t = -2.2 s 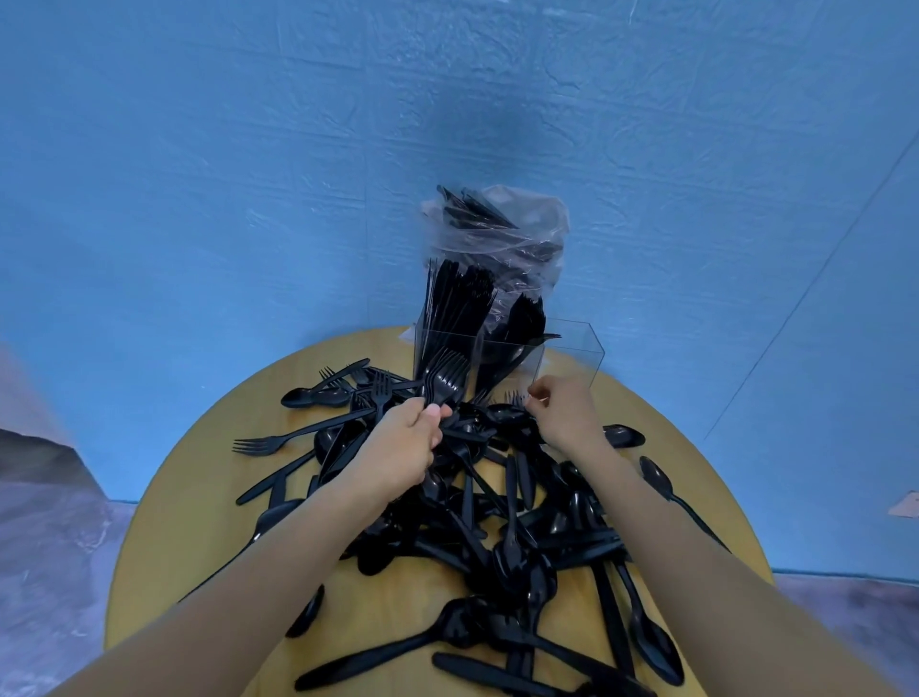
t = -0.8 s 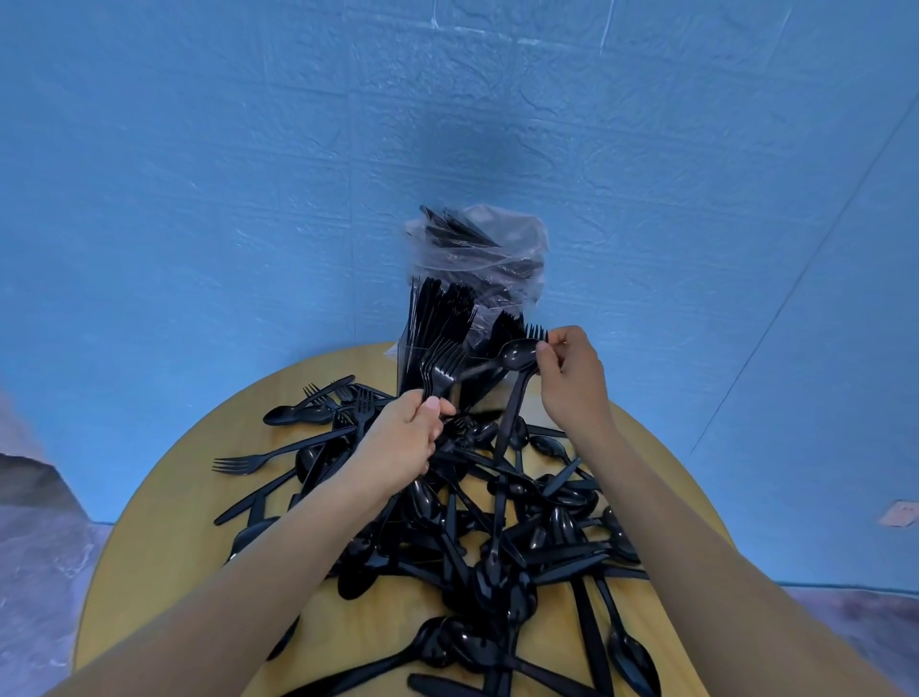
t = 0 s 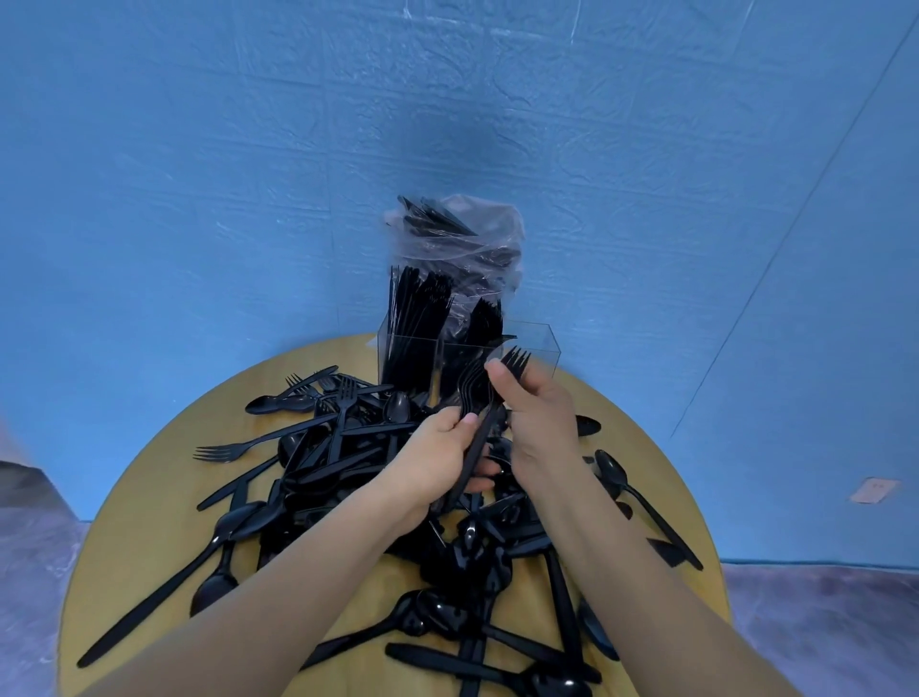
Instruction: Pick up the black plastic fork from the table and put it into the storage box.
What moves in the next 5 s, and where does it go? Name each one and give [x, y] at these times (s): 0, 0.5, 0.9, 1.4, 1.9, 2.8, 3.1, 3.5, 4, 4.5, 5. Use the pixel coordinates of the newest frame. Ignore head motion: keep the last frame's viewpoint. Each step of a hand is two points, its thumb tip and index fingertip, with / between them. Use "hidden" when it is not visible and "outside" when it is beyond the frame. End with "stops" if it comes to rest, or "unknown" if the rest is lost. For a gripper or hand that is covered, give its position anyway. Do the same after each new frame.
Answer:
bunch of black plastic forks: [472, 402] [497, 395] [495, 353] [520, 301] [473, 335] hidden hidden hidden hidden hidden hidden
black plastic fork: [485, 420] [497, 395] [495, 353] [520, 301] hidden hidden hidden hidden hidden hidden hidden
bunch of black plastic forks: hidden hidden hidden hidden hidden hidden hidden [434, 398] [408, 374] [423, 350] [460, 360]
left hand: [474, 410]/[490, 430] [495, 394]/[511, 418] [488, 355]/[510, 380] [443, 362]/[458, 325] [439, 366]/[460, 327] [459, 403]/[445, 398] [447, 393]/[442, 400] [435, 380]/[431, 378] [413, 357]/[413, 355] [419, 330]/[425, 325] [450, 326]/[460, 311]
right hand: [489, 364]/[486, 371] [494, 350]/[511, 337] [504, 320]/[498, 335] [551, 263]/[547, 271] [498, 321]/[489, 312] [481, 406]/[471, 401] [472, 392]/[468, 403] [453, 412]/[450, 416] [438, 422]/[453, 419] [463, 332]/[467, 334] [472, 305]/[471, 301]

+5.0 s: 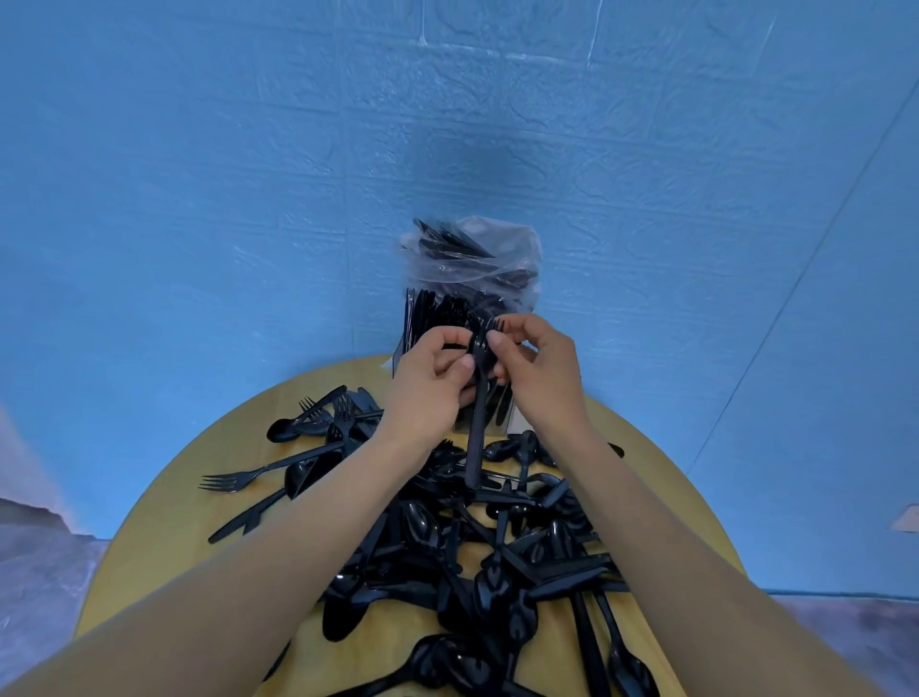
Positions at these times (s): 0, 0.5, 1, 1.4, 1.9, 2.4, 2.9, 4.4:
bunch of black plastic forks: [478, 388] [390, 438] [398, 451] [434, 423] [430, 476] [190, 523] [232, 519] [244, 483]
black plastic fork: hidden [471, 459] [477, 458] [504, 423] [433, 470] hidden hidden hidden
left hand: [468, 353]/[479, 338] [382, 422]/[403, 438] [383, 446]/[403, 455] [430, 420]/[451, 418] [435, 471]/[454, 488] [190, 514]/[217, 538] [229, 517]/[252, 539] [247, 479]/[259, 496]
right hand: [491, 331]/[490, 328] [484, 440]/[483, 434] [498, 424]/[491, 434] [558, 359]/[545, 368] [457, 418]/[456, 426] [273, 602]/[276, 539] [385, 562]/[359, 512] [399, 496]/[419, 445]

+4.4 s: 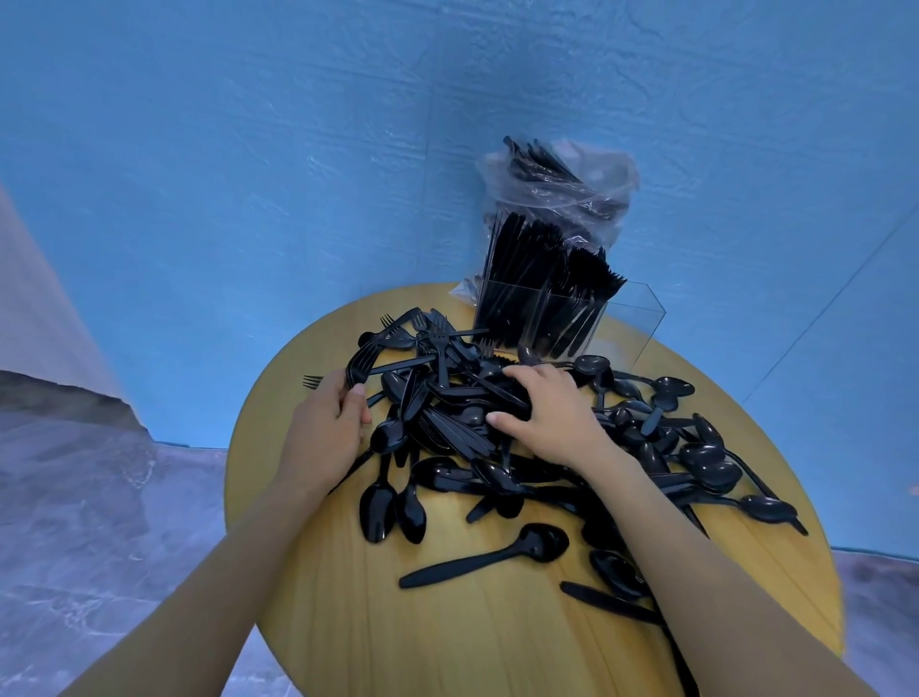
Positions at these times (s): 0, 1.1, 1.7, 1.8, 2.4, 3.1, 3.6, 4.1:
bunch of black plastic forks: [355, 382] [355, 385] [356, 381] [357, 381] [359, 377] [459, 378] [425, 395] [311, 379]
black plastic fork: hidden hidden [472, 367] [480, 363] [531, 326] [482, 368] [431, 387] hidden
black plastic fork: [376, 371] [376, 371] [376, 371] [376, 371] [376, 371] [376, 371] [376, 371] [350, 374]
left hand: [357, 379]/[367, 396] [355, 382]/[367, 398] [357, 381]/[368, 396] [357, 381]/[370, 394] [360, 381]/[371, 396] [456, 365]/[483, 354] [433, 385]/[454, 397] [314, 375]/[325, 392]
right hand: [490, 409]/[504, 366] [513, 340]/[503, 329] [464, 364]/[486, 338] [470, 359]/[488, 341] [523, 269]/[524, 265] [482, 310]/[486, 312] [432, 348]/[424, 352] [369, 351]/[361, 341]

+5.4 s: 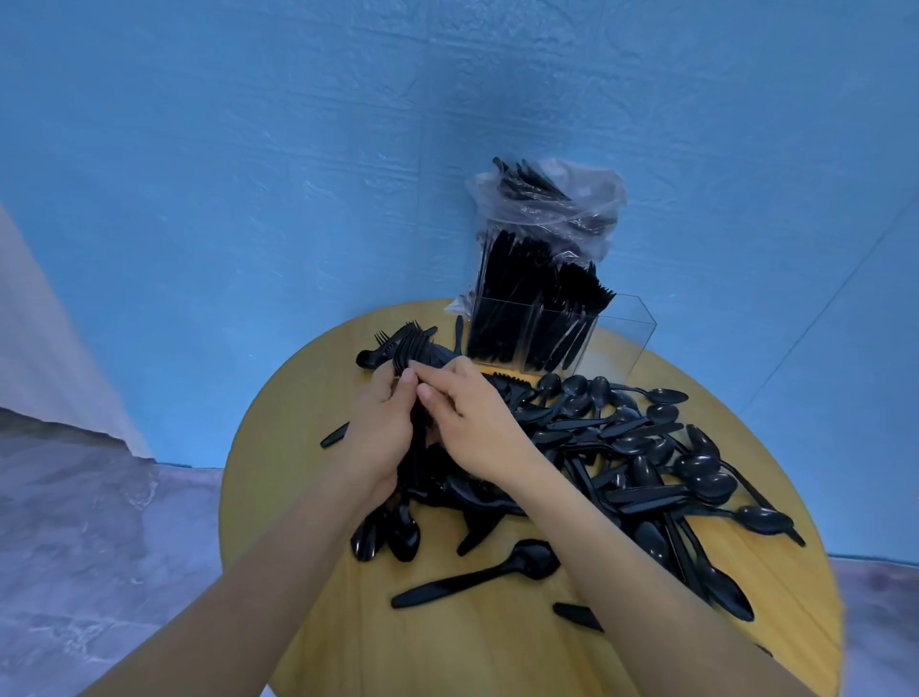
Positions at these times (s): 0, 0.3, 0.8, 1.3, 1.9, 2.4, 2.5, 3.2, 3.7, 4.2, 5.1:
bunch of black plastic forks: [405, 385] [413, 373] [428, 357] [451, 349] [528, 332] [543, 338] [547, 340] [590, 346] [598, 312] [609, 267] hidden
black plastic fork: hidden hidden [501, 383] [531, 352] [541, 331] hidden hidden hidden hidden hidden hidden
left hand: [410, 367]/[429, 366] [414, 358]/[426, 372] [432, 349]/[445, 360] [451, 339]/[466, 353] [530, 324]/[550, 318] [540, 351]/[547, 322] [549, 353]/[561, 329] [598, 355]/[601, 357] [587, 319]/[598, 334] [522, 347]/[543, 306] [508, 383]/[514, 357]
right hand: [419, 379]/[404, 351] [511, 354]/[499, 344] [493, 377]/[522, 372] [528, 326]/[532, 321] [536, 303]/[547, 310] [556, 312]/[543, 331] [561, 317]/[548, 322] [588, 313]/[596, 321] [601, 288]/[607, 287] [631, 235]/[632, 235] [556, 360]/[552, 356]

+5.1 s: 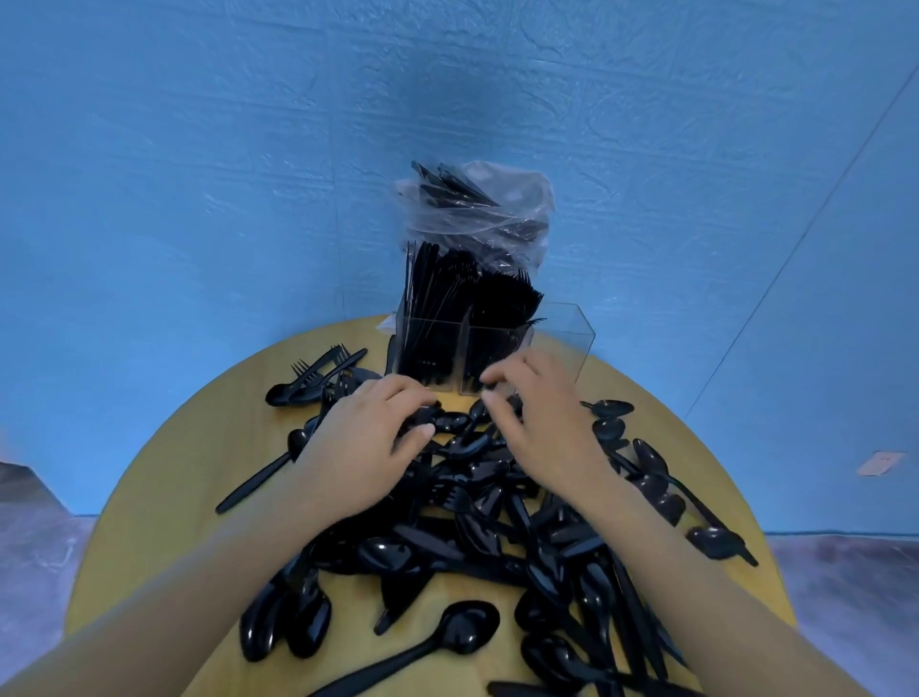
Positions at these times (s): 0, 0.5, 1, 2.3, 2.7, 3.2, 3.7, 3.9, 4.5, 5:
black plastic fork: [485, 520] [453, 504] [527, 468] [553, 481] [510, 482] [336, 463] [227, 457] [241, 460] [266, 461] [277, 459]
left hand: [433, 417]/[441, 384] [389, 500]/[394, 453] [392, 446]/[394, 456] [458, 412]/[452, 405] [458, 426]/[462, 407] [345, 438]/[360, 450] [245, 447]/[276, 452] [254, 457]/[284, 461] [273, 457]/[300, 464] [283, 461]/[302, 474]
right hand: [485, 386]/[482, 380] [439, 491]/[453, 469] [512, 417]/[510, 427] [543, 434]/[538, 445] [492, 436]/[502, 431] [440, 466]/[433, 462] [448, 462]/[420, 435] [482, 433]/[454, 421] [400, 472]/[416, 443] [431, 444]/[426, 429]

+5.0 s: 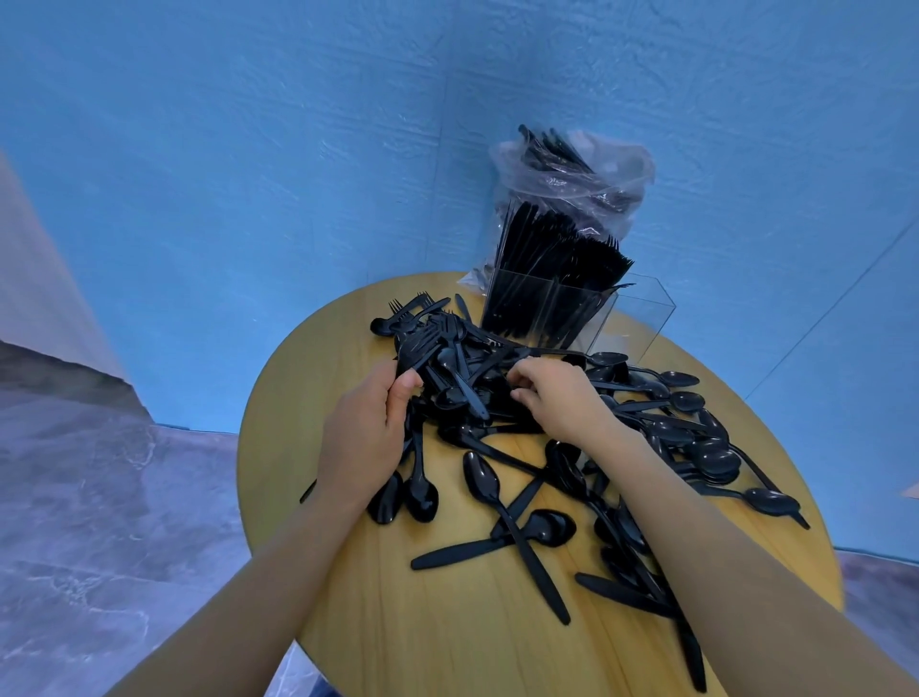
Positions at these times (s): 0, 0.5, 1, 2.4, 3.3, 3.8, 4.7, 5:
black plastic fork: [409, 365] [411, 367] [414, 368] [429, 337] [523, 360] [503, 358] [361, 323] [368, 326]
black plastic fork: hidden hidden hidden [521, 332] [531, 354] [503, 358] [361, 323] [368, 326]
left hand: [407, 370]/[413, 387] [411, 370]/[414, 389] [416, 368]/[411, 394] [435, 342]/[447, 362] [528, 348]/[544, 383] [499, 354]/[530, 384] [354, 323]/[377, 323] [359, 329]/[382, 330]
right hand: [513, 385]/[507, 372] [536, 366]/[535, 357] [510, 389]/[518, 387] [524, 344]/[538, 350] [519, 376]/[519, 383] [504, 350]/[528, 344] [454, 325]/[471, 316] [449, 342]/[467, 319]

